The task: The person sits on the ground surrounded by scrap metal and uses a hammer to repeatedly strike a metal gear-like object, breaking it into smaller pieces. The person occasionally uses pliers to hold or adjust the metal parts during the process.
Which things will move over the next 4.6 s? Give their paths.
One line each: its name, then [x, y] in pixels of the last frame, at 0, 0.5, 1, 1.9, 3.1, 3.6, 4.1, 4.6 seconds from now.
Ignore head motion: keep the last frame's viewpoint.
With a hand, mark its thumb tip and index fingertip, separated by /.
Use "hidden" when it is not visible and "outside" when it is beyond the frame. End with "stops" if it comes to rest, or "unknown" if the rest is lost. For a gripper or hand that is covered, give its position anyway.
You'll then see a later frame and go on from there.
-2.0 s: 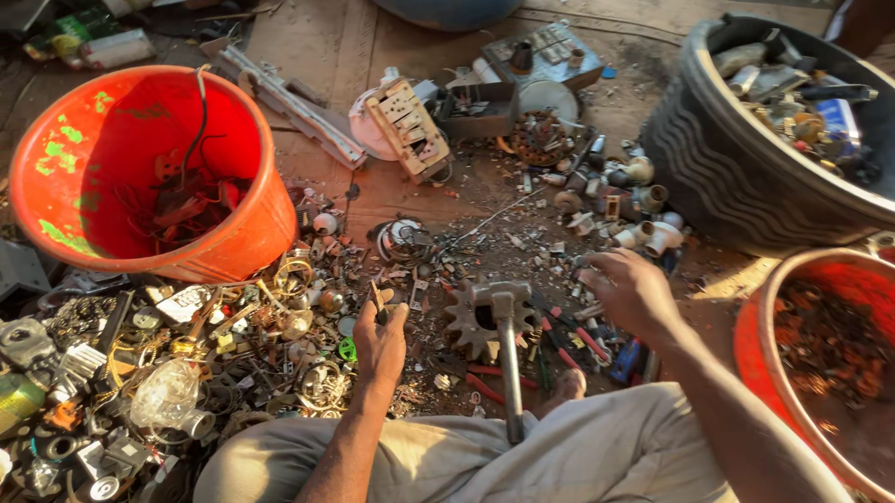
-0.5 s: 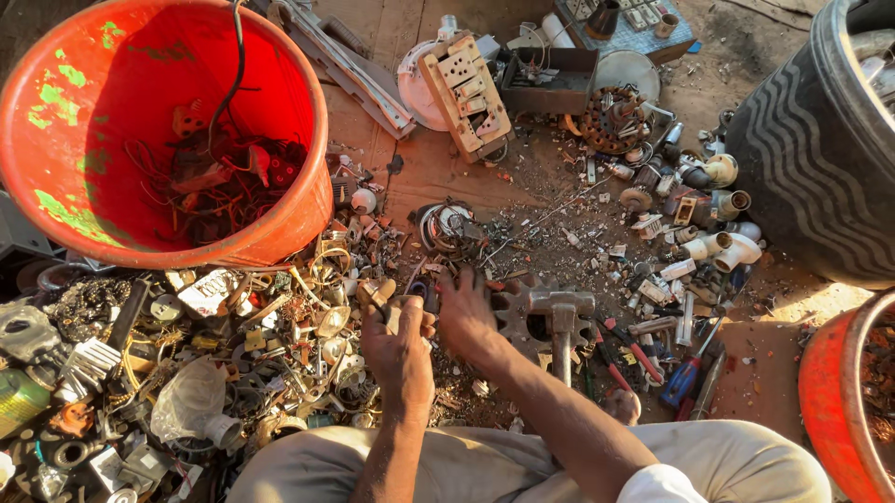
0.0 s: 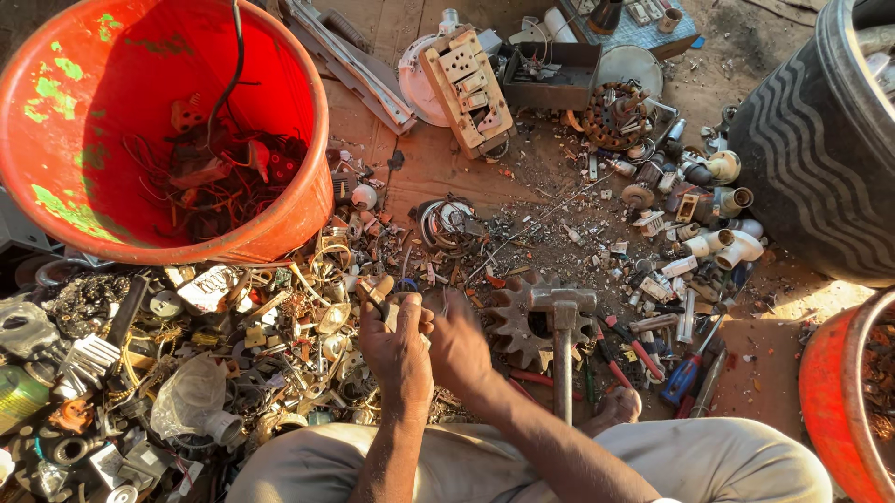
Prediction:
flat tan scrap piece: [379, 292] [377, 290] [371, 293] [368, 290] [364, 296] [409, 316] [460, 354] [521, 354]
left hand: [411, 297]/[392, 277] [410, 295]/[393, 278] [404, 295]/[386, 275] [403, 295]/[385, 276] [397, 300]/[376, 280] [403, 302]/[408, 279] [463, 341]/[467, 329] [524, 359]/[531, 349]
right hand: [429, 342]/[433, 303] [415, 346]/[418, 308] [423, 366]/[420, 316] [451, 323]/[449, 273] [396, 412]/[391, 382] [557, 432]/[546, 412] outside/[675, 474] [866, 485]/[854, 453]

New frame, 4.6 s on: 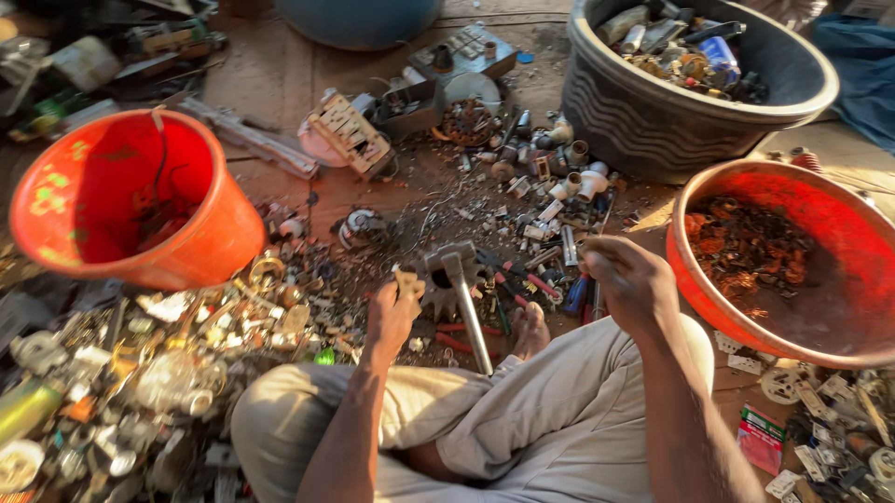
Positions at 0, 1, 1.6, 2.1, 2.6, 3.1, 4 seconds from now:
steel hammer: [463, 295] [463, 295] [463, 295] [449, 286] [443, 238] [443, 243] [460, 284]
small white electrical part: hidden [501, 211] [421, 265] [403, 274] [408, 268] [408, 267] [461, 287]
left hand: [410, 289]/[416, 282] [430, 323]/[431, 321] [415, 274]/[410, 258] [395, 287]/[395, 287] [401, 288]/[399, 286] [404, 286]/[401, 280] [454, 294]/[455, 281]
right hand: [589, 254]/[584, 241] [506, 208]/[501, 208] [439, 276]/[440, 261] [441, 292]/[462, 290] [445, 267]/[459, 246] [439, 266]/[450, 251] [467, 300]/[474, 269]

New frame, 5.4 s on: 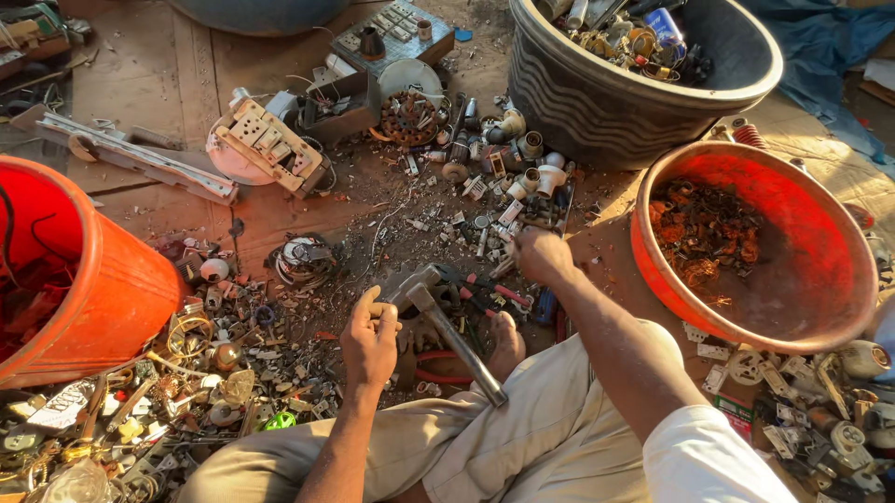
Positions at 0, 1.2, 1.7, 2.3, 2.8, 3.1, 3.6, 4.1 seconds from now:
red-handled pliers: [498, 292] [477, 254] [471, 233] [471, 233] [471, 233] [466, 224] [487, 182] [563, 285]
left hand: [391, 309]/[378, 287] [405, 313]/[392, 291] [405, 313]/[393, 290] [405, 307]/[391, 288] [408, 306]/[395, 286] [410, 305]/[397, 285] [409, 304]/[395, 283] [398, 301]/[384, 282]
right hand: [512, 248]/[520, 246] [508, 296]/[503, 291] [491, 265]/[501, 255] [475, 285]/[450, 262] [468, 248]/[457, 241] [479, 234]/[475, 224] [513, 185]/[510, 190] [552, 243]/[555, 238]

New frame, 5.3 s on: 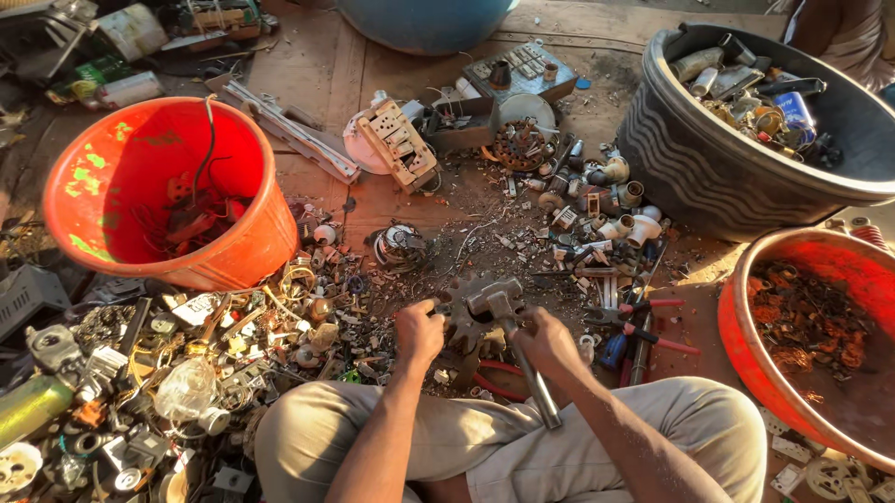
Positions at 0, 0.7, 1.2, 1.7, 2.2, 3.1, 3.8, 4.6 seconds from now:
steel hammer: [510, 328] [495, 295] [476, 303] [471, 307] [472, 311] [477, 300] [495, 299] [493, 289]
left hand: [438, 313]/[435, 300] [438, 321]/[439, 309] [440, 320]/[439, 308] [435, 319]/[440, 309] [432, 313]/[435, 311] [432, 319]/[431, 312] [446, 315]/[449, 305] [450, 316]/[446, 318]
right hand: [511, 332]/[523, 315] [499, 323]/[508, 303] [485, 330]/[494, 302] [486, 334]/[492, 305] [486, 333]/[488, 301] [493, 330]/[496, 298] [498, 325]/[507, 300] [499, 321]/[507, 298]

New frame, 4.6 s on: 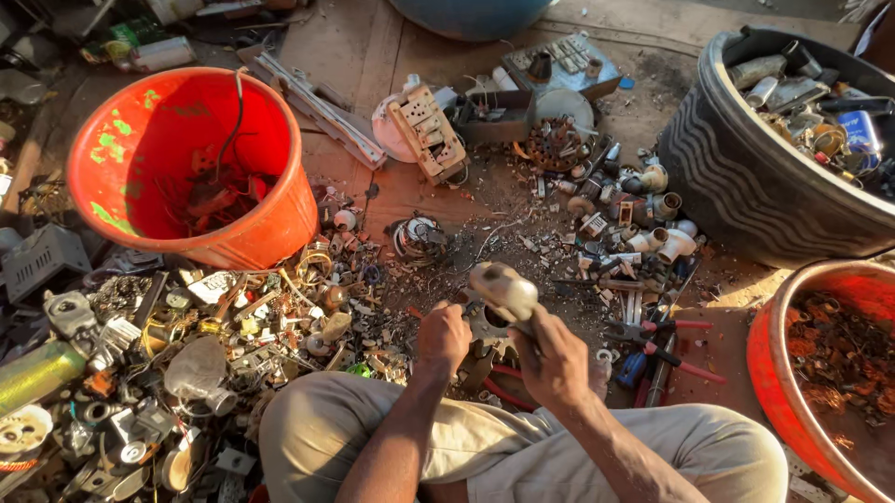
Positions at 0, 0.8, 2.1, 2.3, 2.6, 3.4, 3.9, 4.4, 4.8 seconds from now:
steel hammer: [512, 300] [509, 303] [494, 309] [505, 300] [492, 310] [540, 313] [547, 309] [529, 302] [497, 295]
left hand: [463, 321]/[459, 322] [458, 317]/[458, 314] [457, 316]/[450, 294] stops

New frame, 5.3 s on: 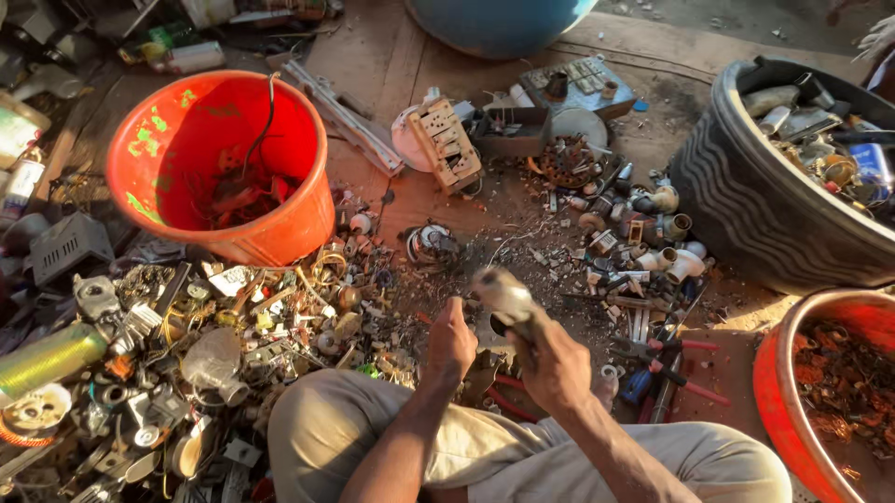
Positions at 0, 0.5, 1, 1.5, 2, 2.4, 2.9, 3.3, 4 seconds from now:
steel hammer: [510, 306] [510, 302] [506, 300] [501, 299] [497, 296] [497, 312] [546, 328] [527, 349] [527, 349]
small dark metal part: hidden hidden hidden hidden hidden hidden [470, 306] [512, 327] [491, 386]
left hand: [464, 319]/[462, 307] [463, 319]/[462, 303] [466, 322]/[461, 304] [462, 322]/[461, 304] [469, 320]/[454, 293] [460, 312]/[460, 301] [470, 313]/[468, 299] [503, 337]/[505, 317] [478, 381]/[486, 375]
right hand: [516, 336]/[526, 312] [518, 333]/[526, 310] [515, 329]/[523, 307] [516, 330]/[524, 304] [517, 336]/[522, 309] [512, 342]/[520, 334] [538, 325]/[538, 346] [530, 325]/[527, 321] [558, 373]/[546, 380]

